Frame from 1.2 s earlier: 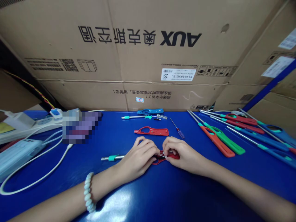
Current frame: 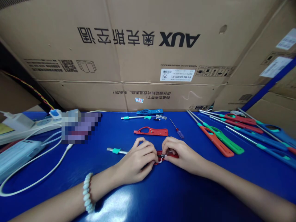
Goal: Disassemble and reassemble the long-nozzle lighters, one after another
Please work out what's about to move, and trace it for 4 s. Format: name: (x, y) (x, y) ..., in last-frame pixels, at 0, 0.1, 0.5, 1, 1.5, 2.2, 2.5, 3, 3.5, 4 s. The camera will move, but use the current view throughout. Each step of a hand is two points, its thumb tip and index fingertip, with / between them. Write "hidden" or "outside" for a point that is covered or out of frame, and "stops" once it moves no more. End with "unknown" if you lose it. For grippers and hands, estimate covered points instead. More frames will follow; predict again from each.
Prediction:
lighter mechanism with long metal nozzle and teal collar: (143, 155) (143, 155) (144, 155) (143, 155) (143, 152) (142, 151) (142, 150) (144, 149) stops
left hand: (154, 159)/(158, 164) (154, 158)/(159, 162) (156, 158)/(160, 158) (158, 163)/(159, 156) (157, 162)/(158, 152) (153, 153)/(152, 157) (152, 152)/(151, 156) (152, 150)/(151, 154) (151, 150)/(151, 153) (151, 153)/(151, 157)
right hand: (166, 156)/(164, 158) (165, 156)/(164, 157) (165, 157)/(165, 157) (166, 154)/(165, 156) (165, 151)/(164, 152) (165, 150)/(164, 152) (165, 148)/(164, 151) (165, 148)/(163, 151) (164, 154)/(163, 159) (164, 151)/(162, 151)

